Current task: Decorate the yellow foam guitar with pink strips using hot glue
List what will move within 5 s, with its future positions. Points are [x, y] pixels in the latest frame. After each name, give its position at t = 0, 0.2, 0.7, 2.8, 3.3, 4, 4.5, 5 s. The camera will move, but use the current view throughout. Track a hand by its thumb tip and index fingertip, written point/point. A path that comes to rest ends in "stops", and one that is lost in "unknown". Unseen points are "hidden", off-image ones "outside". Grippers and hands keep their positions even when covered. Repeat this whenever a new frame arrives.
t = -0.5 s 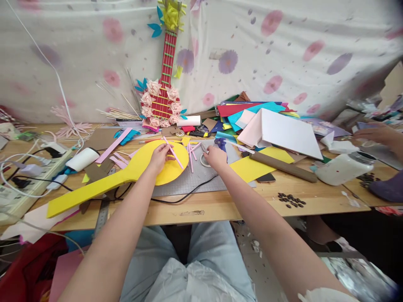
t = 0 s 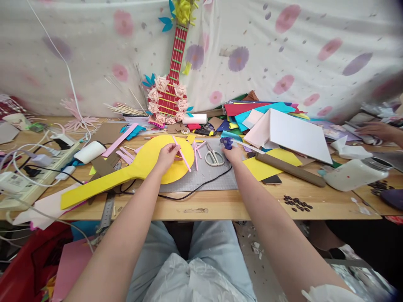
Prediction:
blue hot glue gun: [227, 143] [232, 137] [212, 150] [189, 138] [211, 139] [202, 155] stops
pink foam strip: [182, 154] [181, 154] [177, 154] hidden [168, 141] [175, 152] stops
left hand: [181, 146]/[180, 150] [181, 144]/[179, 149] [180, 140]/[180, 148] [221, 134]/[217, 135] [171, 132]/[171, 134] [174, 144]/[175, 147] stops
right hand: [222, 150]/[226, 150] [225, 144]/[226, 142] [208, 156]/[212, 161] [193, 142]/[197, 147] [206, 145]/[206, 149] [201, 162]/[206, 166] [199, 163]/[206, 166] [197, 162]/[205, 165]

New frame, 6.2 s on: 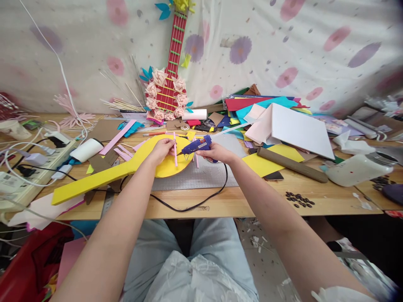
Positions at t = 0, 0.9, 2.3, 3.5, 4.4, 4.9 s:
blue hot glue gun: [198, 146] [198, 143] [200, 142] [201, 139] [207, 137] [223, 134]
left hand: [177, 141]/[176, 145] [179, 143]/[177, 147] [180, 145]/[178, 150] [182, 144]/[178, 150] [184, 147]/[178, 152] [184, 146]/[178, 151]
right hand: [195, 154]/[206, 156] [194, 150]/[201, 151] [195, 150]/[202, 150] [197, 146]/[200, 146] [203, 142]/[204, 144] [218, 137]/[219, 141]

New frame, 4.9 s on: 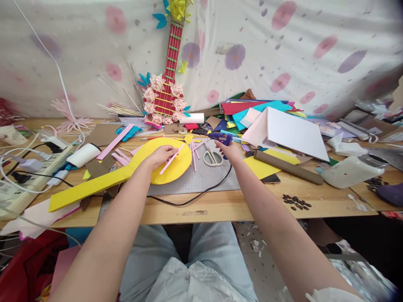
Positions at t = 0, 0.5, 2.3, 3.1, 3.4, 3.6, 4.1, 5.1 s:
yellow foam guitar: [149, 160] [149, 160] hidden [156, 164] stops
pink foam strip: [172, 159] [176, 153] [178, 141] [183, 155] stops
left hand: [182, 150]/[176, 156] [183, 142]/[180, 148] unknown
right hand: [215, 141]/[217, 145] [220, 147]/[229, 148] [181, 148]/[186, 147] [189, 164]/[188, 166] stops

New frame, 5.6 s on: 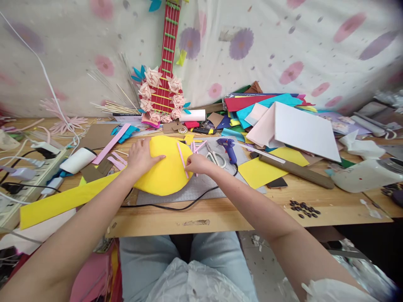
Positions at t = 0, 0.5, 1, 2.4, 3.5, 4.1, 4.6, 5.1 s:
yellow foam guitar: [155, 169] [159, 166] [162, 162] [168, 160] [170, 140] [169, 139] stops
pink foam strip: [183, 159] [184, 166] [184, 171] [188, 169] [181, 161] stops
left hand: [165, 155]/[151, 139] [166, 157]/[161, 134] [170, 153]/[170, 128] [176, 154]/[181, 126] unknown
right hand: [187, 169]/[188, 169] [191, 144]/[191, 141] [186, 151]/[185, 146] [190, 150]/[190, 143] [185, 160]/[196, 143] [184, 160]/[197, 144] unknown

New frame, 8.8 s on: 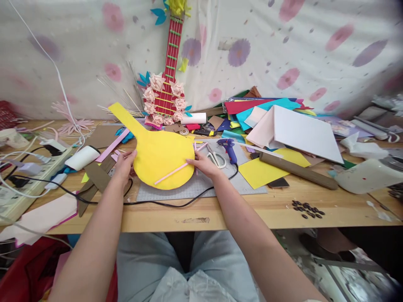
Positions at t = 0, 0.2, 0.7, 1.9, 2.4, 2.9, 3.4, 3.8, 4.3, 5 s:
yellow foam guitar: [161, 156] [159, 160] [162, 160] [170, 163] stops
blue hot glue gun: [229, 148] [229, 148] [229, 148] [229, 148] [229, 148] [229, 148] [227, 145] [227, 145] [199, 147] [189, 154]
pink foam strip: hidden [196, 157] [197, 137] [178, 169] [176, 168] [177, 168] [178, 169] [160, 135] [166, 143] [167, 145]
left hand: [137, 151]/[135, 152] [139, 156]/[133, 152] [144, 153]/[143, 148] [165, 170]/[165, 168] [164, 171]/[165, 168] [164, 171]/[165, 169] [163, 169]/[165, 169] [164, 141]/[162, 141] [168, 147]/[167, 147] [169, 148]/[168, 147]
right hand: [187, 159]/[186, 152] [197, 150]/[197, 152] [197, 151]/[196, 152] [191, 168]/[193, 167] [191, 168]/[195, 168] [205, 158]/[207, 159] [220, 149]/[228, 146] [223, 149]/[226, 150] [200, 154]/[204, 159] [189, 161]/[200, 162]

